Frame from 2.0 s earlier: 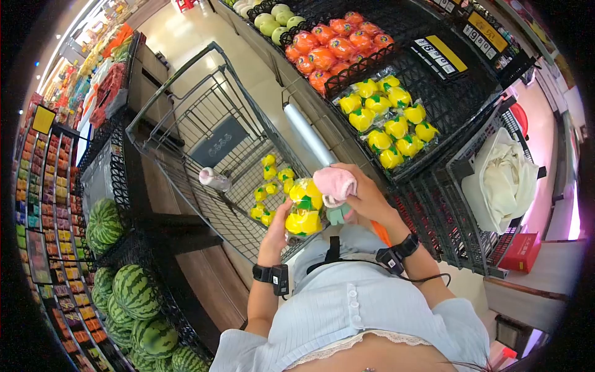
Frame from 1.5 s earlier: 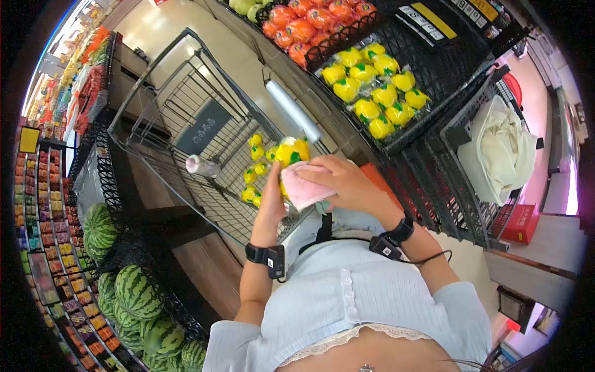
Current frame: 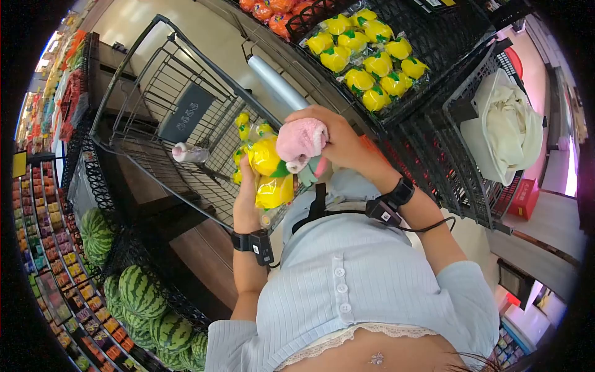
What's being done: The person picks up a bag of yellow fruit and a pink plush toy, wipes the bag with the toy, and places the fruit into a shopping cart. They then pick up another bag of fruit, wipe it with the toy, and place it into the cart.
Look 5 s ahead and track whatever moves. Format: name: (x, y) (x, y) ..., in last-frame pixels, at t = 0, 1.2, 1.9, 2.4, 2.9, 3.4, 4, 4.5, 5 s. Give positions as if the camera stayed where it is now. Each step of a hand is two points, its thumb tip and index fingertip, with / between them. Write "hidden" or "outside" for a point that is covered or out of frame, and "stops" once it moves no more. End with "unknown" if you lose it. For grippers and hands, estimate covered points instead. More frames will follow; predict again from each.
pink plush cloth: (303, 145) (295, 165) (311, 174) (351, 148) (402, 0) (426, 41) (424, 46) stops
bag of yellow fruit: (271, 174) (271, 161) (280, 158) (307, 128) outside (427, 20) (418, 26) (415, 30) (416, 35)
left hand: (240, 156)/(278, 153) (240, 146)/(269, 132) (278, 141)/(295, 131) (284, 143)/(295, 137) (281, 154)/(290, 151) (278, 150)/(288, 149) (270, 159)/(278, 156) (270, 160)/(278, 157) (271, 165)/(278, 162)
right hand: (309, 141)/(294, 122) (304, 167)/(291, 146) (316, 169)/(303, 160) (347, 150)/(335, 145) outside (435, 40)/(434, 38) (434, 44)/(439, 43) (430, 41)/(433, 45) (427, 43)/(430, 45)

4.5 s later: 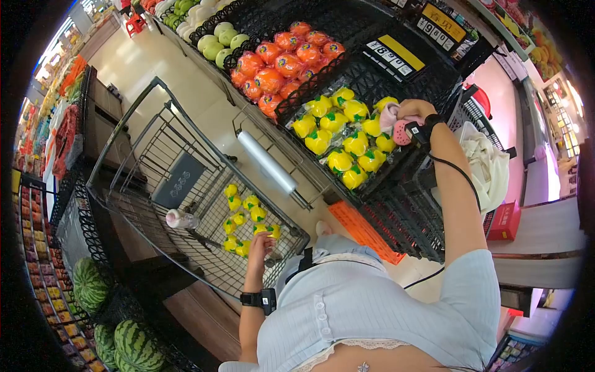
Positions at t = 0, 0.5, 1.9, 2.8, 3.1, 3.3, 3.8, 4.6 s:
pink plush cloth: (396, 124) (395, 123) (381, 63) (316, 253) (339, 263) (344, 261) (343, 243) (336, 230)
bag of yellow fruit: (388, 107) (389, 108) (394, 119) stops
bag of yellow fruit: (237, 246) (237, 246) (237, 246) (237, 246) (237, 244) (236, 244) (251, 251) (253, 245)
left hand: (264, 236)/(270, 233) (264, 240)/(270, 238) (251, 245)/(257, 244) (237, 250)/(238, 246) (244, 245)/(243, 241) (244, 242)/(241, 238) (248, 244)/(255, 246) (236, 251)/(258, 227)
right hand: (401, 118)/(404, 120) (399, 116)/(402, 117) (391, 61)/(389, 55) (329, 254)/(315, 241) (351, 264)/(341, 250) (355, 263)/(347, 249) (355, 246)/(346, 232) (344, 229)/(334, 216)

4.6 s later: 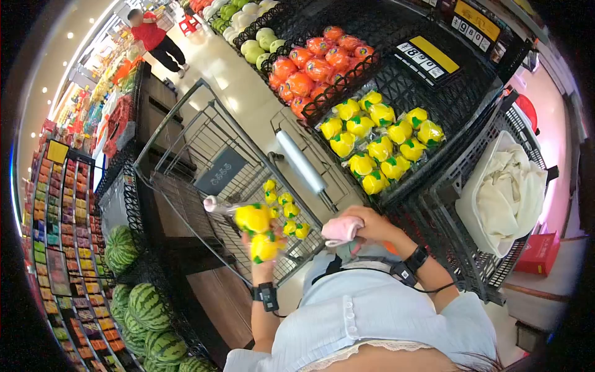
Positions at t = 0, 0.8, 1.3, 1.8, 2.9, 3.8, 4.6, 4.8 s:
pink plush cloth: (342, 232) (310, 217) (301, 221) (292, 252) (319, 225) (322, 223) (311, 232) (305, 236)
bag of yellow fruit: (258, 232) (292, 239) (284, 237) (276, 223) (292, 229) (297, 234) (294, 244) (292, 245)
left hand: (240, 234)/(265, 216) (278, 225)/(301, 222) (271, 223)/(293, 219) (262, 214)/(289, 206) (280, 212)/(297, 208) (285, 218)/(302, 216) (288, 225)/(304, 222) (285, 225)/(303, 221)
right hand: (350, 232)/(342, 218) (316, 232)/(315, 195) (315, 230)/(302, 208) (307, 251)/(290, 246) (323, 231)/(321, 208) (330, 230)/(326, 207) (328, 234)/(312, 216) (323, 237)/(305, 222)

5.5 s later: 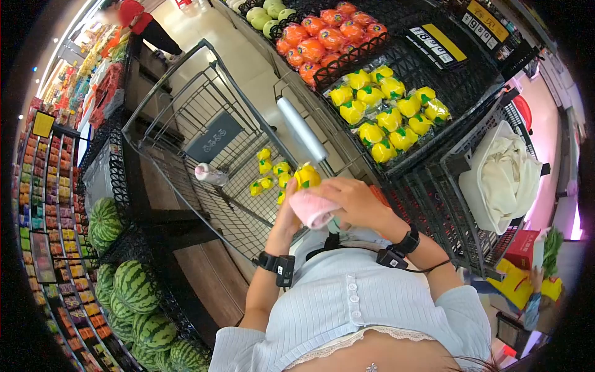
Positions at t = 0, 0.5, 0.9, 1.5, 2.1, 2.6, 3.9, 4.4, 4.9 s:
pink plush cloth: (313, 209) (313, 208) (310, 222) (322, 224) (331, 191) (327, 201) (279, 229) (317, 134) (395, 42)
bag of yellow fruit: (306, 188) (305, 188) (302, 188) (295, 195) (301, 202) (290, 199) (277, 216) (311, 112) (395, 17)
left hand: (293, 181)/(312, 179) (296, 184)/(305, 179) (288, 183)/(311, 183) (278, 185)/(300, 180) (281, 185)/(307, 179) (266, 190)/(290, 181) (252, 205)/(263, 201) (256, 196)/(267, 196) (261, 192)/(273, 189)
right hand: (333, 210)/(315, 193) (335, 209)/(313, 196) (327, 220)/(307, 214) (337, 219)/(318, 210) (343, 195)/(334, 172) (336, 204)/(328, 184) (278, 228)/(274, 213) (325, 133)/(314, 110) (394, 34)/(396, 35)

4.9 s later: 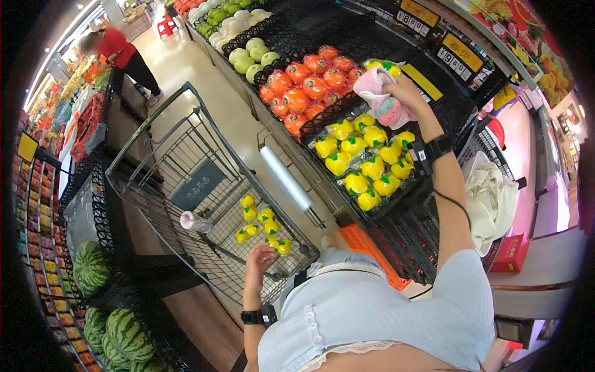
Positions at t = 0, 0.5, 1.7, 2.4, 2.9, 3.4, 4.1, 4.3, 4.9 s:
pink plush cloth: (381, 97) (391, 112) (395, 108) (385, 106) (380, 108) (402, 50) (417, 216) (409, 239) (393, 272)
bag of yellow fruit: (382, 71) (388, 96) (381, 108) (375, 111) (371, 115) (383, 117) stops
left hand: (257, 249)/(268, 245) (261, 249)/(268, 243) (269, 255)/(274, 251) (267, 260)/(275, 257) (266, 262)/(272, 258) (257, 258)/(265, 256) (248, 257)/(253, 258) (256, 255)/(258, 255) (272, 244)/(274, 247)
right hand: (382, 89)/(382, 88) (394, 108)/(391, 101) (401, 99)/(395, 99) (389, 100)/(385, 106) (383, 100)/(384, 105) (416, 49)/(406, 44) (420, 209)/(417, 196) (415, 233)/(414, 222) (400, 269)/(401, 257)

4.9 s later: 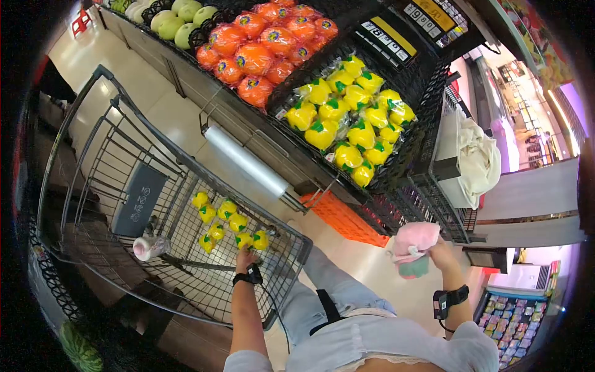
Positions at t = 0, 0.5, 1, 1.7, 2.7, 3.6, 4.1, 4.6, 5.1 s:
pink plush cloth: (414, 247) (404, 268) (390, 281) (340, 271) (360, 219) (369, 229) (372, 236) (373, 237) (376, 241)
bag of yellow fruit: (252, 241) (252, 236) (251, 239) (253, 277) (356, 251) (339, 242) (333, 250) (342, 249) (353, 251)
left hand: (246, 243)/(248, 244) (245, 238)/(249, 239) (244, 237)/(246, 236) (236, 276)/(250, 262) (348, 235)/(339, 226) (315, 236)/(323, 221) (306, 263)/(311, 234) (319, 253)/(324, 229) (328, 240)/(339, 223)
right hand: (422, 243)/(417, 230) (411, 266)/(404, 252) (397, 281)/(390, 272) (351, 273)/(340, 258) (368, 219)/(353, 205) (373, 223)/(364, 209) (377, 227)/(367, 220) (379, 237)/(357, 226) (381, 233)/(372, 222)

